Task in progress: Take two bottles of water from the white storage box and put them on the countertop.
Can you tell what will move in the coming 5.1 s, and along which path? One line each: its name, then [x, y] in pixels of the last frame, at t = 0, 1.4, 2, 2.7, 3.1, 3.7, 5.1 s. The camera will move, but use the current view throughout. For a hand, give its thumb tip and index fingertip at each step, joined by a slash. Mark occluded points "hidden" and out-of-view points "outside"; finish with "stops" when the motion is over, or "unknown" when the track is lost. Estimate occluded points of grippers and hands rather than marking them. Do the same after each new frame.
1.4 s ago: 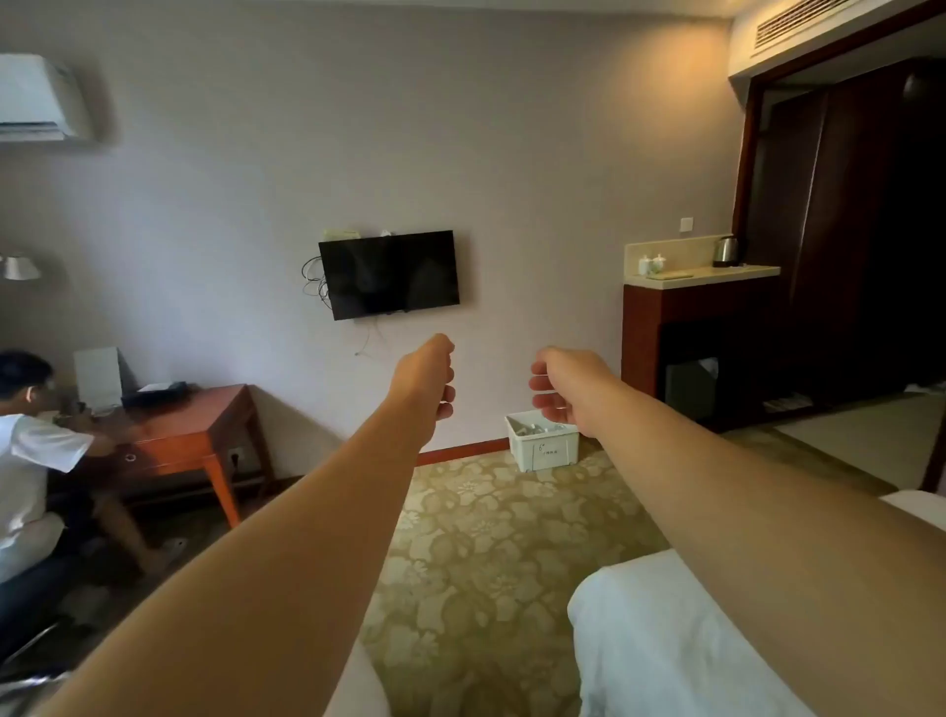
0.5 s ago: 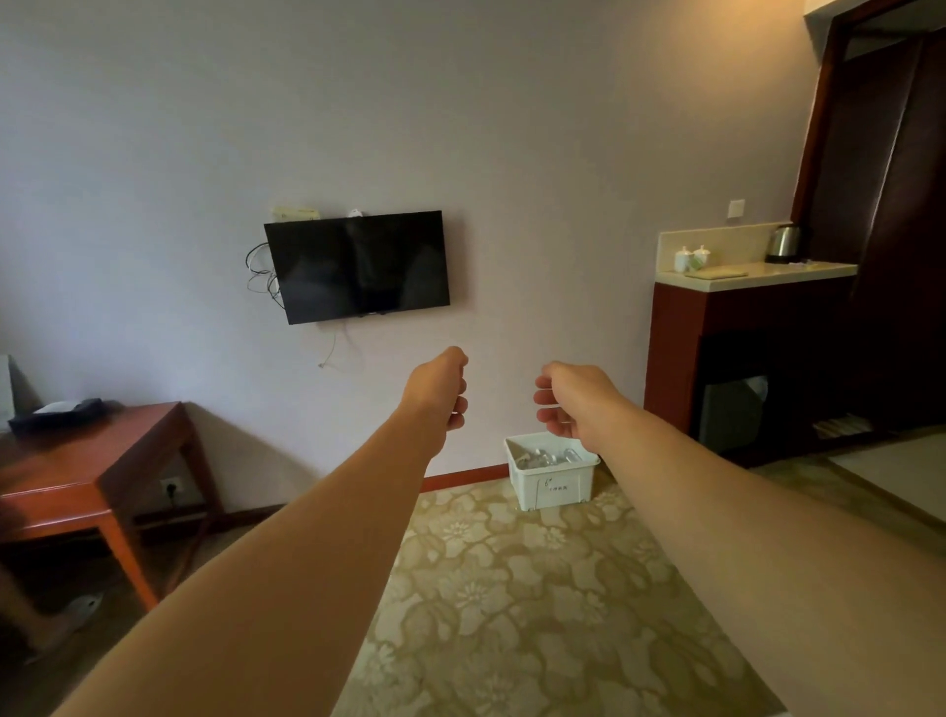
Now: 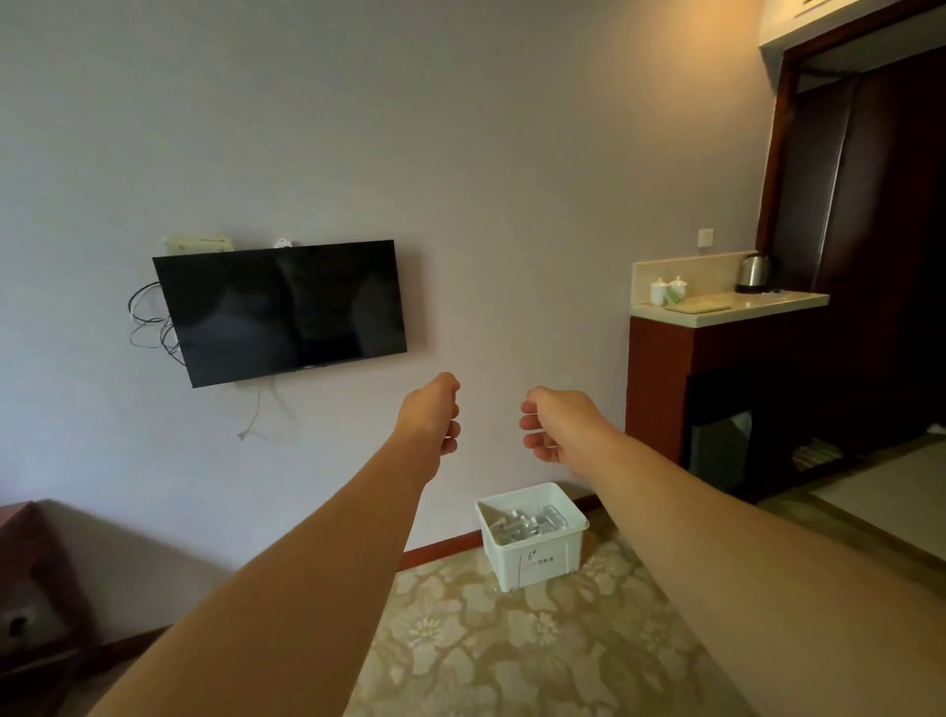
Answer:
clear water bottle with white cap: hidden hidden hidden [504, 516] [504, 516] [501, 520] [558, 329]
clear water bottle with white cap: hidden hidden hidden hidden [520, 521] [517, 523] [575, 337]
left hand: [452, 388]/[457, 402] [490, 327]/[491, 330] [507, 352]/[506, 352] [506, 487]/[506, 490] [498, 515]/[495, 514] [503, 525]/[493, 522] [557, 326]/[563, 329]
right hand: [534, 402]/[521, 412] [516, 336]/[513, 340] [533, 368]/[532, 371] [518, 498]/[515, 500] [513, 521]/[513, 520] [504, 523]/[520, 534] [573, 333]/[572, 337]

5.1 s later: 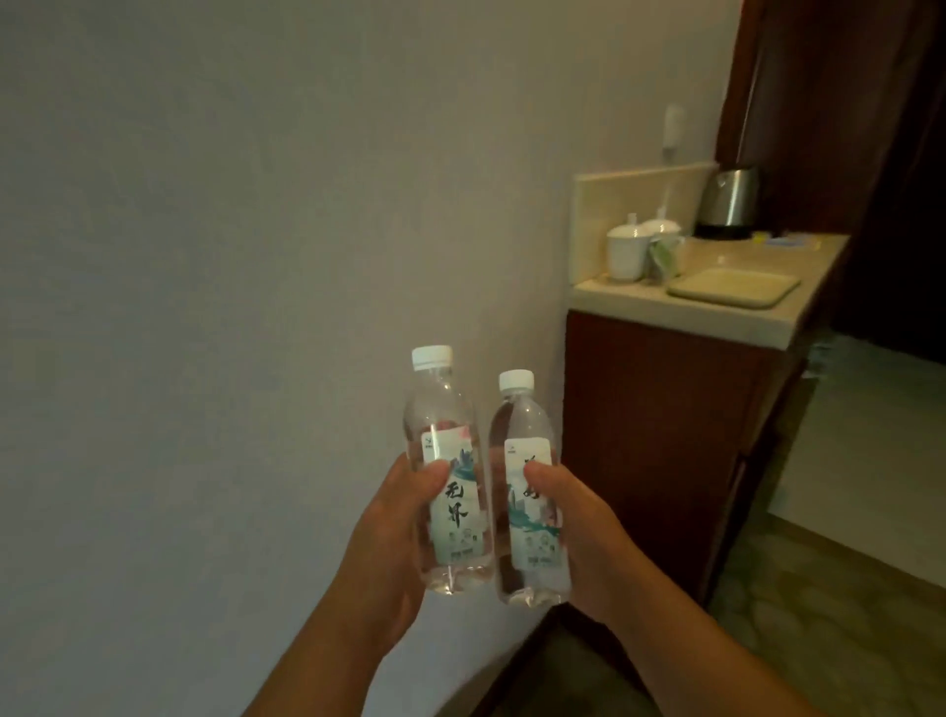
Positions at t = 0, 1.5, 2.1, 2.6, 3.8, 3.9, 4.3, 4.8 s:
clear water bottle with white cap: [448, 473] [711, 217] [708, 241] stops
clear water bottle with white cap: [526, 491] [723, 227] [716, 237] [729, 229] [724, 236] stops
left hand: [444, 471]/[464, 454] [733, 219]/[705, 206] [728, 248]/[694, 231] [721, 250]/[693, 233] [773, 242]/[808, 268] [772, 316]/[826, 351] [467, 629]/[529, 669] outside
right hand: [515, 479]/[499, 469] [725, 220]/[711, 209] [721, 233]/[708, 220] [732, 226]/[723, 209] [725, 274]/[731, 292] [720, 334]/[727, 357] [526, 545]/[522, 580] [260, 702]/outside

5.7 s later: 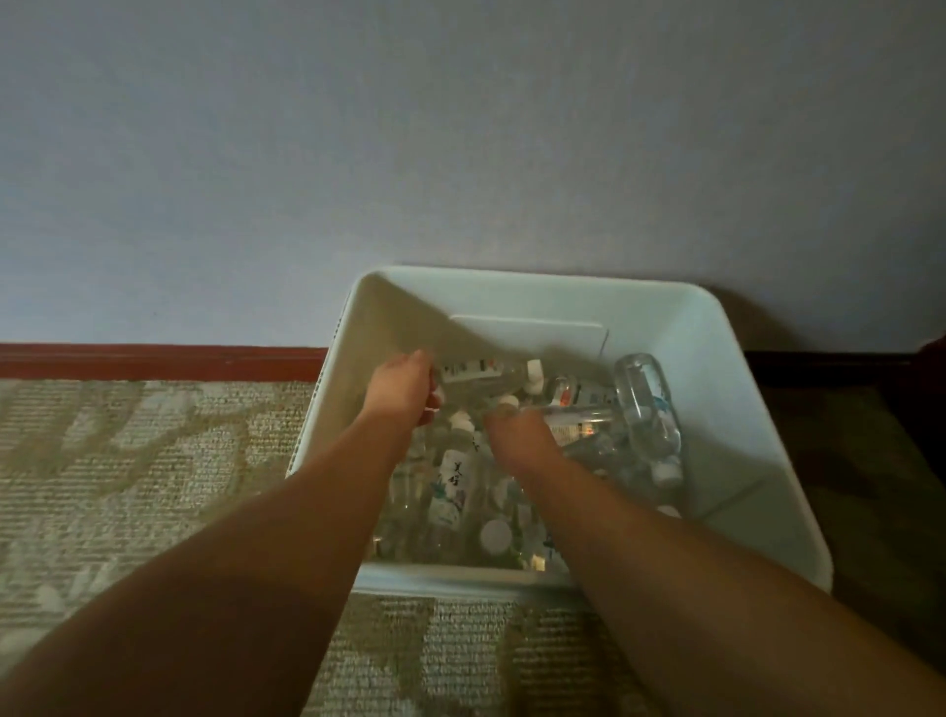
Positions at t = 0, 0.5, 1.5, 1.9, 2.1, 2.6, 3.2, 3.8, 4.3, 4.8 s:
clear water bottle with white cap: [452, 482] [446, 486] [407, 414] [469, 239] outside hidden hidden hidden hidden hidden
clear water bottle with white cap: [506, 458] [495, 462] [459, 404] [555, 245] outside hidden hidden hidden hidden hidden
left hand: [425, 372]/[435, 382] [470, 492]/[455, 484] [430, 435]/[428, 423] [531, 251]/[497, 217] outside unknown
right hand: [491, 420]/[498, 432] [484, 454]/[493, 456] [461, 401]/[441, 420] [539, 223]/[509, 235] outside unknown

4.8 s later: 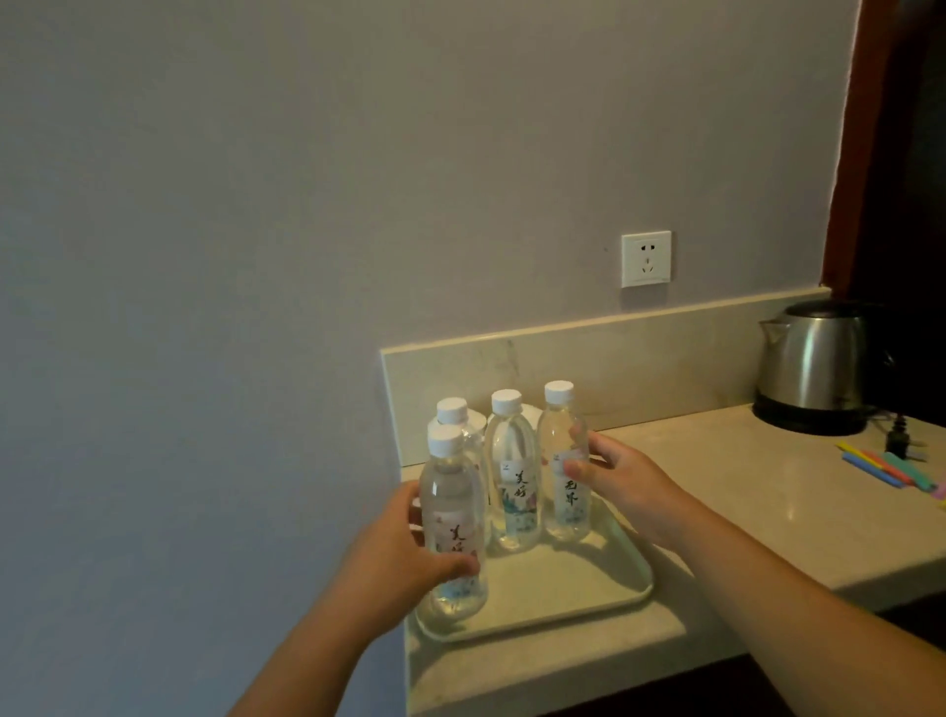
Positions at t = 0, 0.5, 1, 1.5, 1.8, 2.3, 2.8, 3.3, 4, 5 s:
left hand: [482, 568]/[449, 502] [495, 581]/[452, 519] [264, 523]/[305, 548] outside outside outside outside outside outside outside
right hand: [564, 464]/[557, 434] [585, 463]/[595, 433] [401, 477]/[385, 467] outside outside outside outside outside outside outside

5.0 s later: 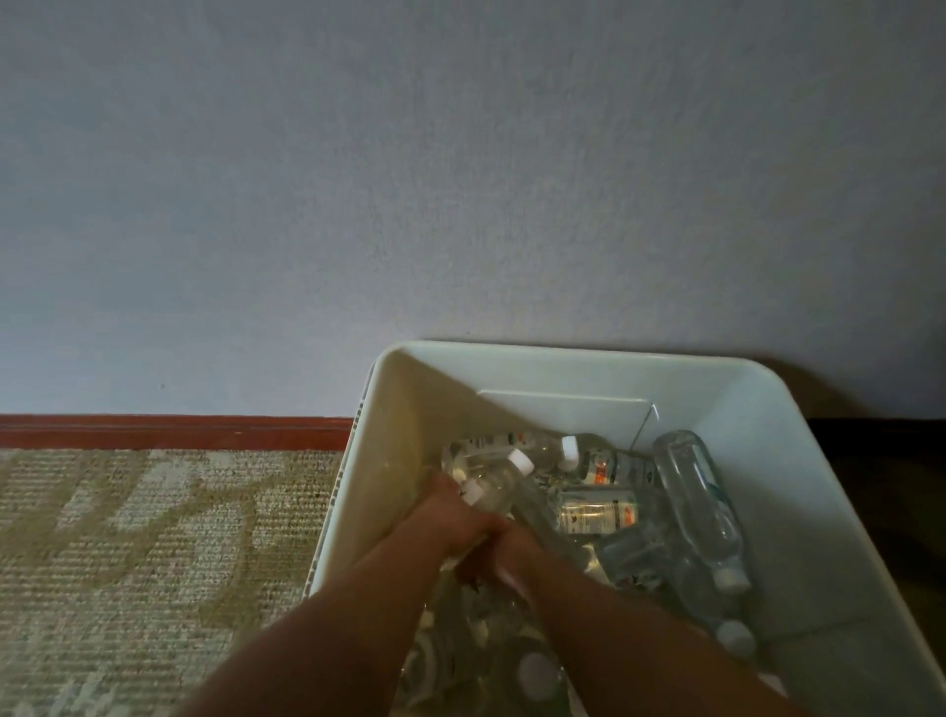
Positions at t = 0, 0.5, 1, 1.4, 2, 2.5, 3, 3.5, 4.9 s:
clear water bottle with white cap: [473, 500] [421, 426] hidden hidden hidden hidden hidden hidden hidden
clear water bottle with white cap: [510, 540] [561, 442] hidden hidden hidden hidden hidden hidden hidden
left hand: [509, 521]/[451, 480] [465, 378]/[473, 415] unknown
right hand: [468, 565]/[471, 525] [549, 457]/[530, 428] unknown

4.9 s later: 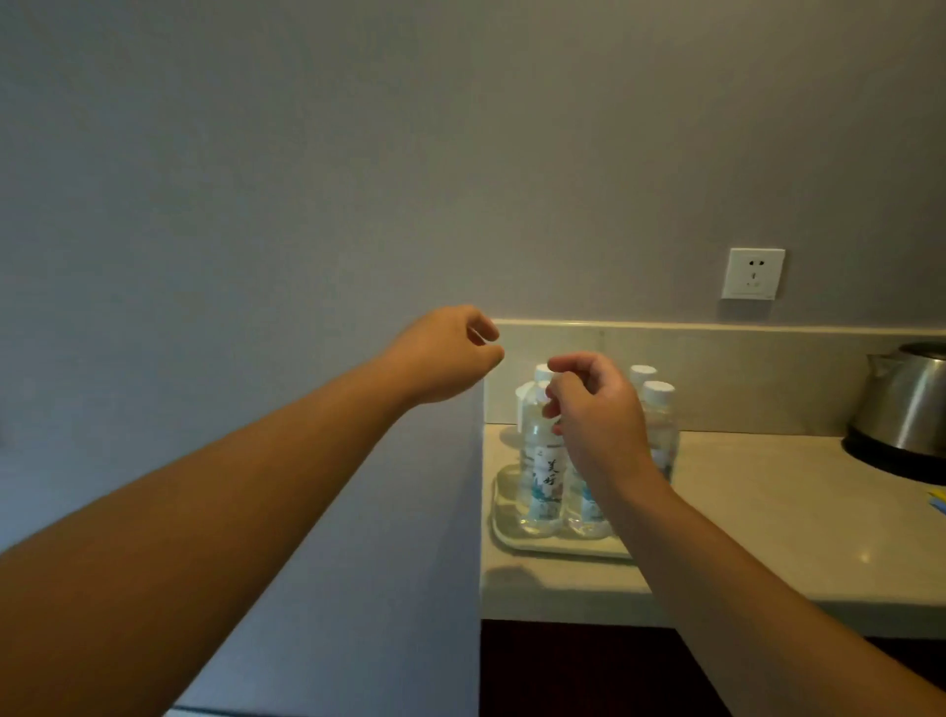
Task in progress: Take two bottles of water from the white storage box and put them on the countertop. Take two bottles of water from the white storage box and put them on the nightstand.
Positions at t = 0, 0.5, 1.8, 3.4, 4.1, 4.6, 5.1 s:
clear water bottle with white cap: hidden hidden [85, 687] outside outside [69, 599] outside
clear water bottle with white cap: hidden hidden [112, 686] outside outside [100, 630] hidden
left hand: [504, 346]/[498, 333] outside/[1, 415] [93, 569]/[100, 582] outside outside [44, 622]/[117, 589] outside
right hand: [562, 374]/[551, 362] [136, 440]/[120, 447] [168, 604]/[157, 609] outside outside [88, 614]/[106, 609] unknown

